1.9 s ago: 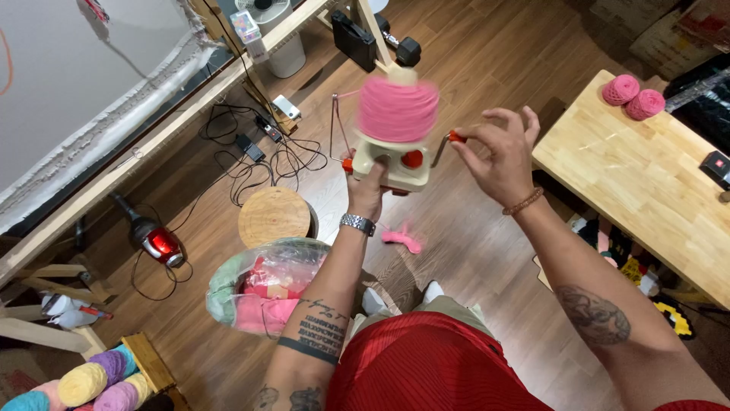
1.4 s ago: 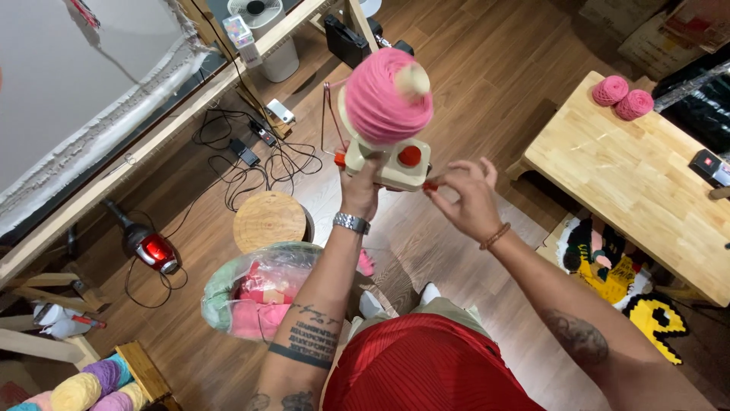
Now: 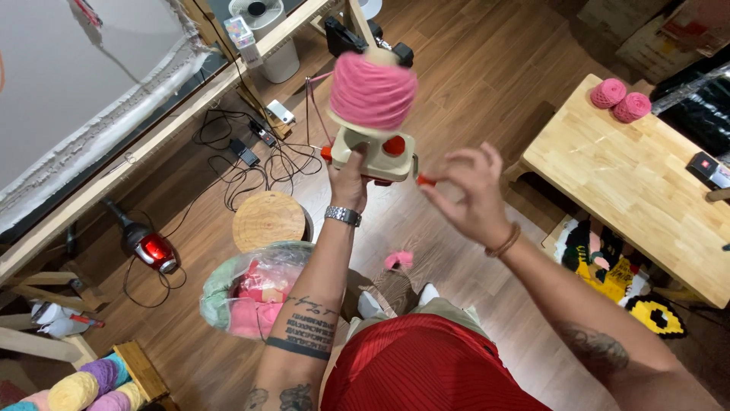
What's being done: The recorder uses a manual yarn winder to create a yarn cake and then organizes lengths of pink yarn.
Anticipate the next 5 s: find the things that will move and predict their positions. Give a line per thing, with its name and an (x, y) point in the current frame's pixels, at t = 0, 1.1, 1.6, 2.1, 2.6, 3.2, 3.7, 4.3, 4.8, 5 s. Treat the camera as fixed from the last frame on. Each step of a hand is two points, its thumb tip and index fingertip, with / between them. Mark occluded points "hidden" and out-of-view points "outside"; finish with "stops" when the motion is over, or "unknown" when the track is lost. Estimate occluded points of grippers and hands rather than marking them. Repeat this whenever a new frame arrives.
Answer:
cream yarn winder with pink yarn cake: (373, 132) (372, 137) (384, 145) (381, 141) (383, 140) (391, 141) (379, 139) (390, 143) (373, 135) (381, 141)
left hand: (364, 145)/(347, 138) (366, 152)/(347, 143) (374, 160)/(352, 153) (370, 150)/(352, 137) (371, 152)/(351, 147) (377, 155)/(359, 149) (369, 147)/(349, 139) (381, 153)/(358, 145) (364, 146)/(348, 138) (372, 154)/(354, 146)
right hand: (420, 186)/(425, 177) (416, 201)/(420, 192) (449, 145)/(452, 134) (419, 202)/(422, 193) (446, 139)/(451, 128) (443, 162)/(447, 156) (421, 197)/(427, 187) (453, 146)/(457, 136) (414, 204)/(415, 194) (429, 180)/(432, 171)

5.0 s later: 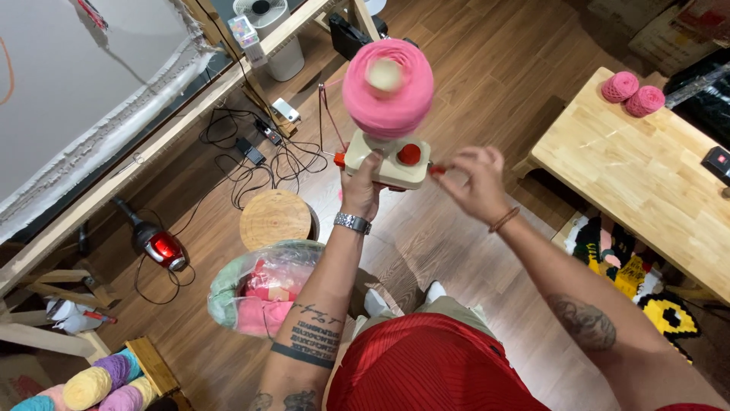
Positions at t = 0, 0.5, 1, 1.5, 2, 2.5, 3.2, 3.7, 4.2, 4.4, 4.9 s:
right hand: (436, 177)/(438, 168) (434, 181)/(439, 171) (457, 148)/(464, 140) (430, 202)/(432, 193) (451, 153)/(456, 145) (433, 196)/(438, 186) (461, 147)/(466, 138) (447, 169)/(451, 154) (428, 204)/(432, 196) (448, 173)/(452, 166) (440, 181)/(445, 171)

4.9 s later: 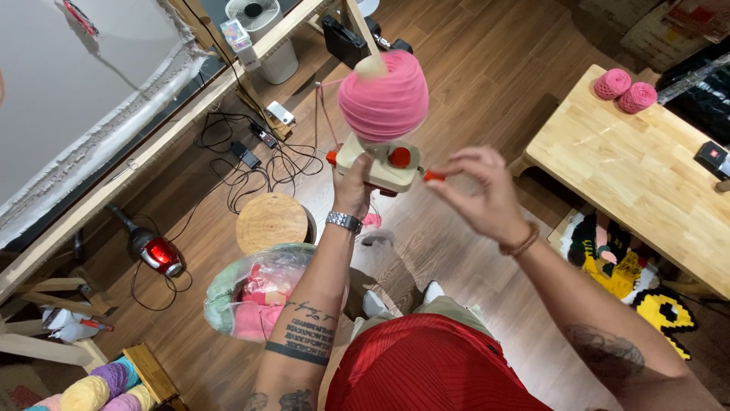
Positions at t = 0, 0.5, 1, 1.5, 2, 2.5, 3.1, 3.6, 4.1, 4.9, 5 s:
cream yarn winder with pink yarn cake: (381, 142) (387, 147) (379, 141) (390, 141) (386, 142) (402, 154) (401, 177) (374, 246) (288, 293) (278, 292) (278, 293)
loose tangle of pink yarn: (372, 220) (372, 220) (372, 220) (372, 220) (348, 225) (325, 230) (324, 357) (325, 408) (249, 404) (204, 387) (204, 386)
left hand: (368, 152)/(355, 143) (374, 156)/(362, 144) (365, 155)/(350, 148) (380, 154)/(365, 142) (378, 154)/(367, 143) (382, 201)/(357, 172) (334, 240)/(322, 217) (304, 335)/(307, 327) (273, 361)/(275, 359) (246, 352)/(248, 348) (247, 352)/(243, 346)
right hand: (430, 183)/(435, 173) (443, 166)/(447, 158) (428, 189)/(434, 180) (436, 174)/(439, 167) (426, 177)/(424, 145) (414, 195)/(407, 167) (439, 200)/(412, 176) (406, 257)/(373, 235) (320, 292)/(320, 278) (315, 292)/(299, 272) (314, 293)/(296, 269)

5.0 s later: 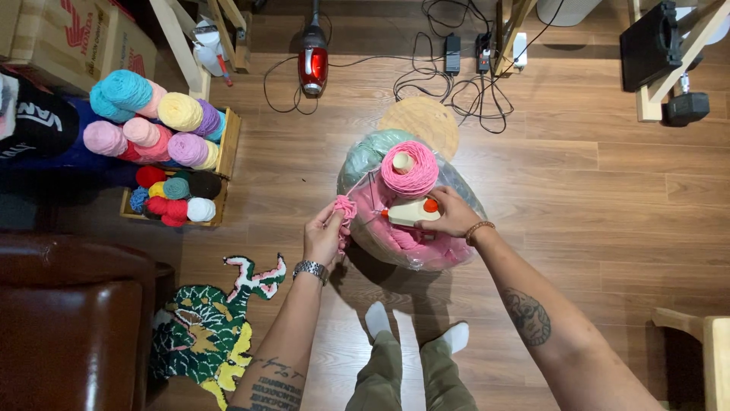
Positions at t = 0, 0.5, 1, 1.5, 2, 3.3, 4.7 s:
loose tangle of pink yarn: (344, 210) (357, 217) (342, 212) (342, 215) (340, 211) (348, 212) (351, 216)
left hand: (341, 212)/(337, 204) (353, 211)/(353, 208) (333, 208)/(337, 206) (334, 210)/(339, 213) (329, 210)/(332, 218) (329, 214)/(332, 214) (352, 208)/(343, 198)
right hand: (419, 227)/(423, 194) (364, 222)/(366, 211) (429, 187)/(425, 201) (373, 207)/(371, 210) (354, 187)/(353, 191) (367, 185)/(365, 186) (362, 191)/(360, 190)

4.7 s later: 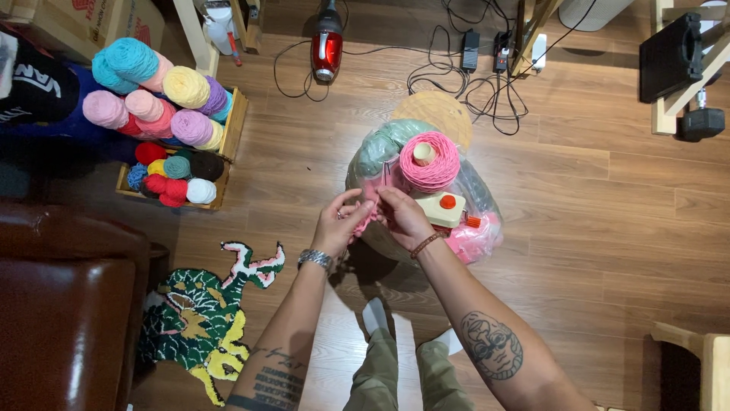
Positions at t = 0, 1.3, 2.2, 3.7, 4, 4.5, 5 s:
loose tangle of pink yarn: (367, 213) (332, 229) (362, 230) (363, 228) (371, 225) (372, 207) (382, 207)
left hand: (369, 205)/(360, 194) (336, 223)/(339, 222) (365, 220)/(368, 224) (365, 206)/(368, 208) (379, 200)/(374, 216) (384, 204)/(381, 196) (371, 205)/(377, 207)
right hand: (380, 189)/(378, 188) (366, 222)/(366, 218) (403, 209)/(396, 219) (374, 225)/(372, 223) (387, 216)/(377, 230) (383, 197)/(384, 190) (408, 199)/(407, 201)

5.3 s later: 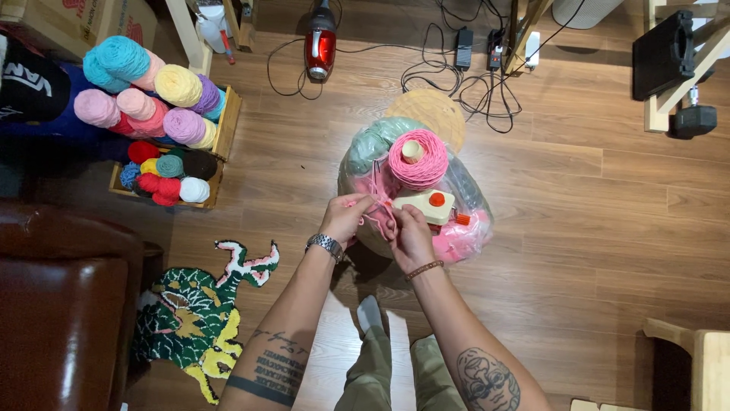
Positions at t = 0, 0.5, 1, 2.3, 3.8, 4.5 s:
loose tangle of pink yarn: (374, 209) (362, 209) (338, 217) (321, 212) (303, 215) (292, 203)
left hand: (378, 198)/(376, 199) (369, 202)/(370, 206) (337, 193)/(341, 201) (307, 219)/(312, 203) (299, 195)/(307, 210) (282, 178)/(293, 187)
right hand: (395, 210)/(405, 206) (397, 212)/(393, 209) (467, 227)/(462, 235) (348, 184)/(342, 187) (327, 213)/(317, 184) (468, 256)/(484, 258)

